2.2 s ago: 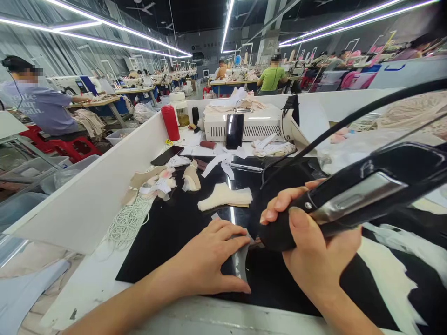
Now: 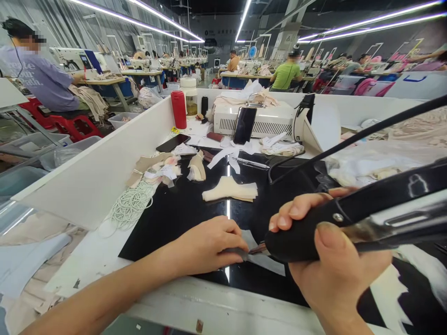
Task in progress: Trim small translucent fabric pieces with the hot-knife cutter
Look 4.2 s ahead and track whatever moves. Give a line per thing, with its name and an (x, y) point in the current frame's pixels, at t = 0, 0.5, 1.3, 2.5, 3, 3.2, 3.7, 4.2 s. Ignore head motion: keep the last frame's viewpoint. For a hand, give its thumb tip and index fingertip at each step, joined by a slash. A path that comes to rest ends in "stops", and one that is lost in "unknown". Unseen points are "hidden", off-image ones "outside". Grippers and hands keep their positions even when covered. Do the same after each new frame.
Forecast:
black hot-knife cutter: (370, 216) (371, 222) (380, 208) (419, 219) (419, 210) (420, 208) (442, 211) (433, 195)
translucent fabric piece: (250, 248) (251, 247) (252, 239) (252, 242) (253, 241) (253, 241) (255, 243) (245, 243)
left hand: (243, 262)/(250, 255) (246, 261)/(252, 256) (243, 259)/(250, 255) (253, 275)/(253, 260) (250, 276)/(258, 257) (249, 276)/(258, 258) (248, 274)/(259, 259) (234, 233)/(240, 222)
right hand: (313, 217)/(336, 195) (309, 225)/(328, 201) (316, 212)/(340, 191) (352, 209)/(378, 192) (329, 211)/(355, 195) (327, 209)/(353, 197) (345, 204)/(383, 198) (351, 197)/(383, 188)

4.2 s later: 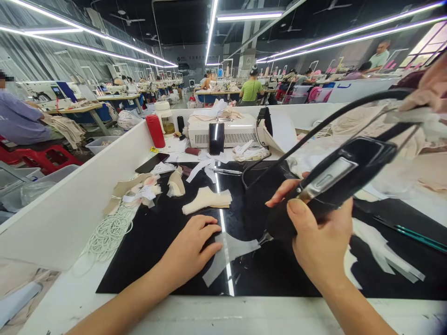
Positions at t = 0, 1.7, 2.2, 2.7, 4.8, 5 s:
black hot-knife cutter: (328, 184) hidden hidden hidden (414, 176) (414, 176)
translucent fabric piece: (228, 250) (230, 250) (223, 235) (213, 235) hidden hidden
left hand: (218, 242)/(222, 231) (229, 246)/(225, 244) (230, 243)/(230, 235) (212, 233)/(216, 220) (261, 255)/(271, 257) (288, 281)/(300, 281)

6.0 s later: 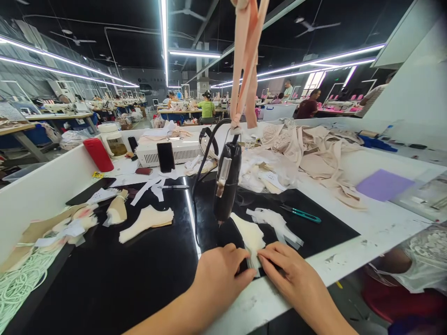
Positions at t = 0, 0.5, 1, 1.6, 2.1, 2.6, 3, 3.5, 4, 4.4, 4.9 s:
translucent fabric piece: (251, 238) (251, 239) (257, 218) (273, 237) (209, 288) (169, 279) (166, 277) (169, 280) (169, 290) (179, 270) (180, 262)
left hand: (250, 270)/(247, 264) (244, 264)/(246, 274) (248, 266)/(249, 270) (247, 262)/(251, 259) (218, 266)/(216, 266) (172, 262)/(170, 266) (165, 261)/(161, 264) (170, 262)/(168, 267) (169, 261)/(170, 268) (172, 271)/(179, 268) (172, 274)/(181, 264)
right hand: (262, 257)/(255, 259) (263, 251)/(259, 256) (262, 212)/(264, 217) (301, 211)/(285, 223) (224, 260)/(219, 257) (202, 273)/(200, 279) (200, 275)/(197, 286) (195, 276)/(192, 286) (187, 266)/(188, 276) (197, 267)/(191, 274) (272, 218)/(274, 218)

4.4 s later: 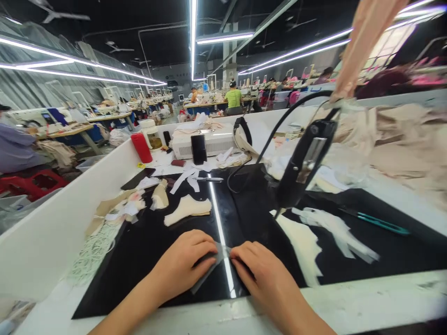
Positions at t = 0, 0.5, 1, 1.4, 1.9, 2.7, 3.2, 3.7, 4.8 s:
translucent fabric piece: (219, 258) (220, 249) (221, 250) (221, 251) (222, 251) (221, 252) (214, 263) (179, 273) (179, 273)
translucent fabric piece: hidden (317, 219) (318, 218) (331, 220) (334, 219) (361, 206) (245, 272) (220, 263) (214, 257)
left hand: (213, 258)/(219, 257) (211, 260)/(220, 252) (210, 257)/(218, 252) (209, 256)/(217, 251) (208, 256)/(216, 250) (209, 255)/(218, 252) (214, 259)/(223, 259) (213, 250)/(210, 255) (198, 228)/(191, 242)
right hand: (236, 258)/(230, 264) (327, 219)/(328, 219) (326, 216)/(332, 218) (333, 211)/(340, 218) (338, 207)/(339, 208) (376, 190)/(371, 204) (242, 255)/(244, 269) (216, 248)/(218, 256) unknown

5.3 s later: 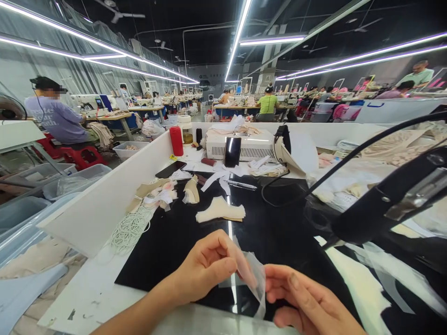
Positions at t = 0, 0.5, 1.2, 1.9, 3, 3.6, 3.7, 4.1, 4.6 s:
black hot-knife cutter: (398, 195) (398, 195) (398, 195) (398, 195) (398, 195) (398, 195) (398, 195) (398, 195) (374, 213)
translucent fabric piece: (234, 281) (234, 281) (234, 281) (249, 261) (253, 260) (255, 259) (255, 260) (257, 259) (253, 264)
left hand: (237, 260)/(234, 269) (256, 266)/(249, 255) (244, 264)/(242, 260) (237, 271)/(236, 280) (248, 270)/(250, 275) (258, 285)/(256, 276) (258, 285)/(255, 276) (257, 286)/(255, 278) (263, 299)/(254, 280)

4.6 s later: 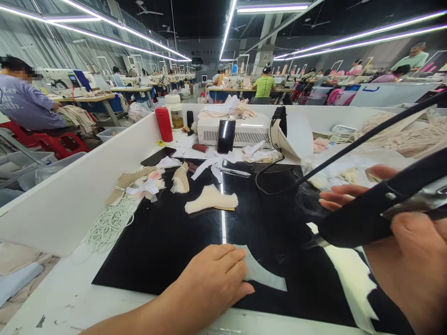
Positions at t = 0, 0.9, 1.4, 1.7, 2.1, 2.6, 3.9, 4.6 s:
black hot-knife cutter: (395, 203) (339, 185) (341, 187) (329, 188) (324, 189) (315, 189) (440, 239) (446, 233)
left hand: (258, 291)/(247, 270) (265, 301)/(249, 274) (263, 300)/(249, 272) (264, 299)/(249, 272) (265, 298)/(249, 273) (264, 301)/(248, 275) (256, 296)/(256, 275) (283, 312)/(282, 284)
right hand: (382, 201)/(372, 171) (294, 202)/(299, 181) (292, 202)/(300, 181) (285, 201)/(294, 184) (282, 205)/(288, 183) (273, 203)/(280, 184) (364, 252)/(357, 214) (371, 248)/(366, 221)

